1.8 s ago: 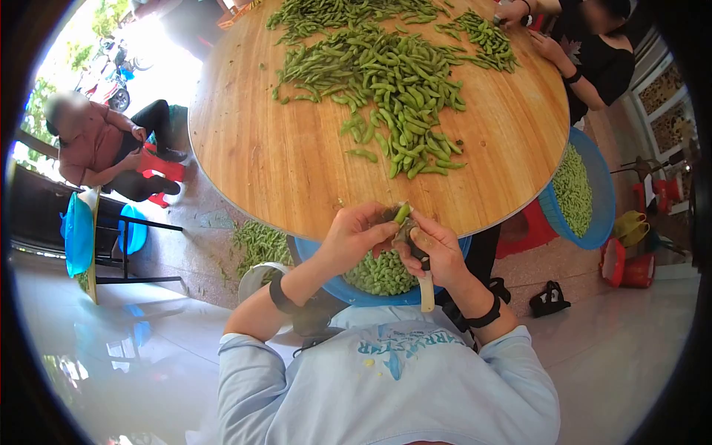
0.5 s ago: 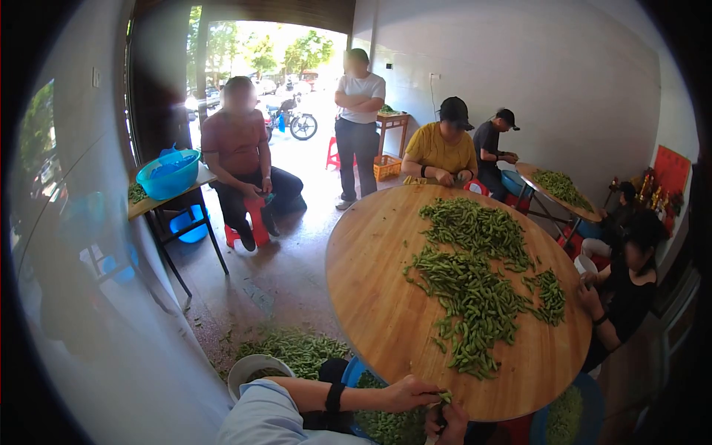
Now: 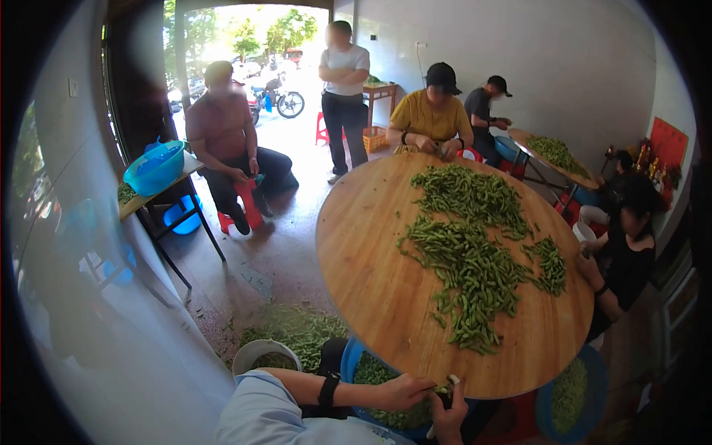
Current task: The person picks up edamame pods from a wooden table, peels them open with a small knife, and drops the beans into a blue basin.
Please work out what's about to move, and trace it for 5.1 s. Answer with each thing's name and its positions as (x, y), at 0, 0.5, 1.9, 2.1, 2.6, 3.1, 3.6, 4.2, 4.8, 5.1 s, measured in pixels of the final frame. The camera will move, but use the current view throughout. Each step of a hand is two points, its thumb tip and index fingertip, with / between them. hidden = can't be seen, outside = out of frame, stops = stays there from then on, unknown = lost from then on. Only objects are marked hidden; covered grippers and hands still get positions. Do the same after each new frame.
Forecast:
small knife with pale handle: (442, 414) (431, 408) (457, 401) (458, 401) (448, 406) (445, 403) (456, 410) (446, 411) stops
green edamame pod: (442, 389) (422, 403) hidden hidden hidden hidden hidden hidden hidden hidden
green edamame pod: (438, 319) (438, 319) (438, 319) (439, 319) (445, 370) (440, 373) (443, 377) (443, 378) (439, 388) (442, 383)
left hand: (427, 394)/(434, 388) (412, 408)/(419, 405) (420, 330)/(429, 325) (435, 318)/(446, 312) (445, 367)/(446, 369) (436, 364)/(438, 365) (429, 383)/(445, 374) (441, 381)/(442, 378) stops
right hand: (436, 394)/(450, 377) (427, 400)/(435, 387) (469, 378)/(468, 363) (466, 377)/(464, 364) (454, 379)/(451, 362) (448, 381)/(444, 365) (463, 380)/(453, 369) (450, 388)/(448, 370) (445, 395)/(440, 379) (447, 395)/(444, 377)

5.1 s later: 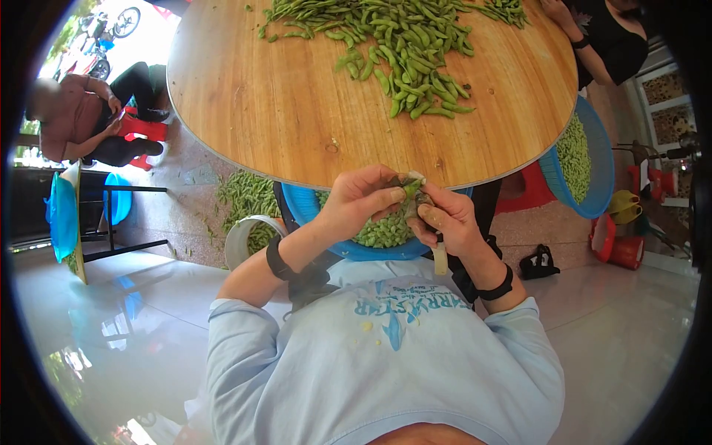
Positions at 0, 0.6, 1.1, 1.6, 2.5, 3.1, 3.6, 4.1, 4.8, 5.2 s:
small knife with pale handle: (438, 241) (440, 243) (433, 216) (431, 216) (437, 217) (429, 230) (421, 224) (433, 232) (428, 239) (432, 200)
green edamame pod: (409, 188) (409, 201) (413, 199) (345, 207) hidden hidden hidden hidden hidden hidden
green edamame pod: hidden hidden hidden hidden (358, 81) (400, 160) (395, 166) (399, 170) (394, 179) (407, 180)
left hand: (398, 196)/(406, 188) (394, 192)/(399, 186) (400, 194)/(398, 190) (349, 213)/(351, 204) (353, 86)/(346, 82) (388, 166)/(386, 151) (381, 168)/(384, 161) (389, 175)/(385, 162) (384, 173)/(382, 170) (395, 183)/(396, 175)
right hand: (425, 211)/(406, 182) (425, 210)/(406, 186) (415, 211)/(414, 185) (414, 215)/(412, 199) (430, 173)/(416, 150) (423, 176)/(397, 154) (410, 183)/(390, 160) (422, 181)/(403, 170) (419, 182)/(401, 169) (409, 189)/(418, 170)

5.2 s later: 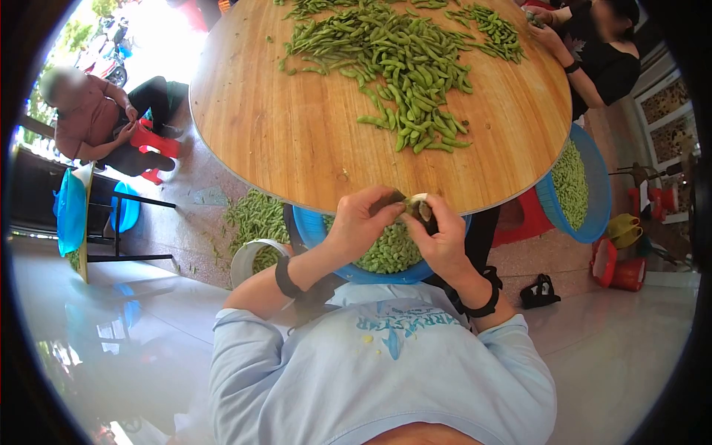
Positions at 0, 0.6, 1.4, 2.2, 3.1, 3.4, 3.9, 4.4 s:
small knife with pale handle: (431, 225) (422, 245) (432, 238) (429, 253) (430, 255) (434, 233) (430, 227) (408, 249)
green edamame pod: hidden hidden (395, 153) (408, 192) (411, 194) (413, 201) (414, 217) (399, 241)
left hand: (398, 210)/(399, 203) (316, 243)/(317, 235) (385, 159)/(384, 167) (392, 192)/(394, 195) (401, 205)/(399, 208) (399, 216)/(401, 216) (403, 238)/(402, 235) (392, 250)/(400, 253)
right hand: (410, 214)/(418, 198) (409, 245)/(409, 231) (430, 194)/(415, 171) (424, 206)/(403, 192) (427, 207)/(414, 205) (416, 207)/(427, 185) (418, 226)/(424, 203) (409, 248)/(407, 236)

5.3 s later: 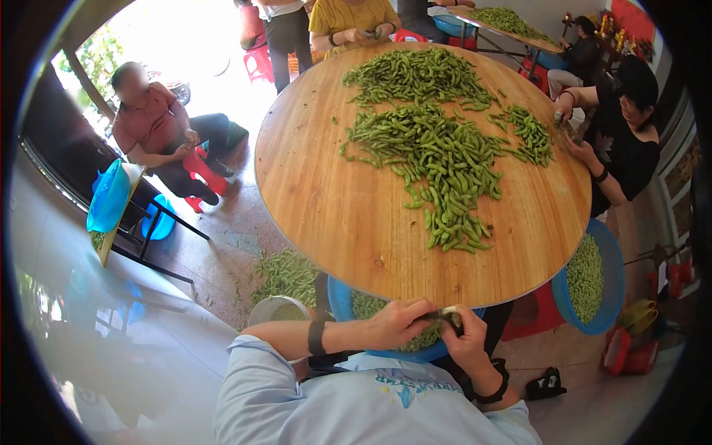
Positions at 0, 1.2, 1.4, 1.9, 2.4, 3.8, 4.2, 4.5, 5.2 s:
small knife with pale handle: (455, 324) (480, 307) (481, 305) (478, 308) (485, 306) (486, 306) (483, 307) (482, 312) (439, 324)
green edamame pod: (434, 316) (315, 218) (315, 218) hidden hidden hidden hidden hidden hidden
green edamame pod: hidden hidden hidden hidden hidden (475, 245) (475, 245) (481, 243) (432, 277)
left hand: (428, 326)/(434, 311) (417, 266)/(422, 220) (365, 255)/(358, 209) (390, 258)/(385, 211) (369, 159)/(344, 142) (355, 214)/(371, 208) (441, 251)/(463, 242) (467, 248)/(471, 241) (426, 283)/(429, 276)
right hand: (445, 322)/(449, 316) (495, 273)/(489, 271) (494, 272)/(490, 271) (489, 276)/(486, 272) (496, 274)/(492, 272) (501, 276)/(495, 272) (500, 273)/(494, 262) (497, 275)/(489, 262) (443, 290)/(433, 270)

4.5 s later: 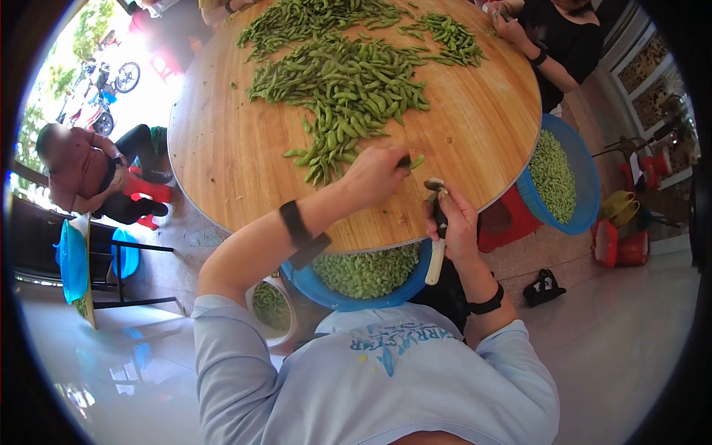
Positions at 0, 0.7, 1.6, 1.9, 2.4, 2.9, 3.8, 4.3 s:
small knife with pale handle: (438, 241) (387, 270) (398, 287) (402, 273) (395, 269) (384, 275) (388, 261) (421, 259)
green edamame pod: (415, 162) (361, 218) (371, 232) (377, 243) (371, 263) (367, 275) hidden hidden
left hand: (400, 172)/(402, 164) (356, 227)/(358, 218) (359, 243)/(358, 232) (362, 255)/(365, 250) (359, 271)/(360, 269) (366, 283)/(368, 272) (329, 215)/(332, 206) (367, 179)/(364, 168)
right hand: (443, 195)/(430, 182) (379, 230)/(362, 210) (390, 241)/(372, 232) (380, 252)/(384, 225) (382, 270)/(380, 253) (371, 280)/(373, 270) (371, 270)/(368, 258) (418, 212)/(402, 200)

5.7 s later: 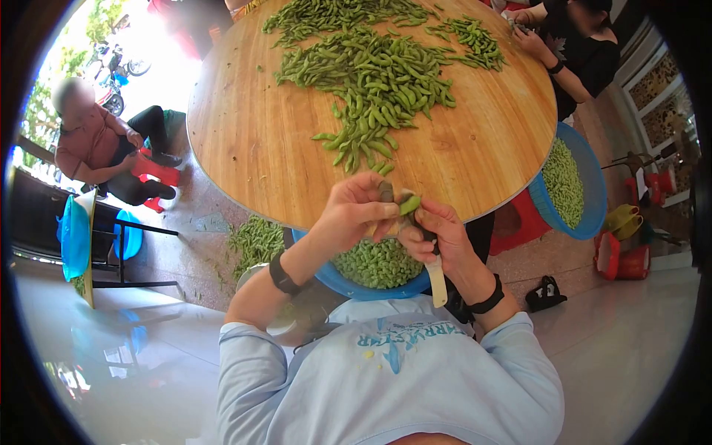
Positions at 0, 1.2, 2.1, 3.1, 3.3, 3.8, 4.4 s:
small knife with pale handle: (433, 261) (425, 223) (416, 239) (410, 250) (410, 250) (423, 277) (416, 281)
green edamame pod: (409, 205) (403, 211) (386, 240) (383, 250) (384, 249) (371, 237) (387, 235)
left hand: (388, 211)/(384, 197) (393, 224)/(392, 220) (383, 246)/(384, 237) (376, 259)/(378, 245) (376, 261)/(380, 244) (371, 245)/(374, 232) (382, 243)/(382, 235)
right hand: (423, 210)/(401, 200) (406, 218)/(414, 201) (398, 244)/(398, 240) (391, 259)/(394, 247) (388, 259)/(391, 244) (405, 249)/(398, 223) (398, 246)/(385, 222)

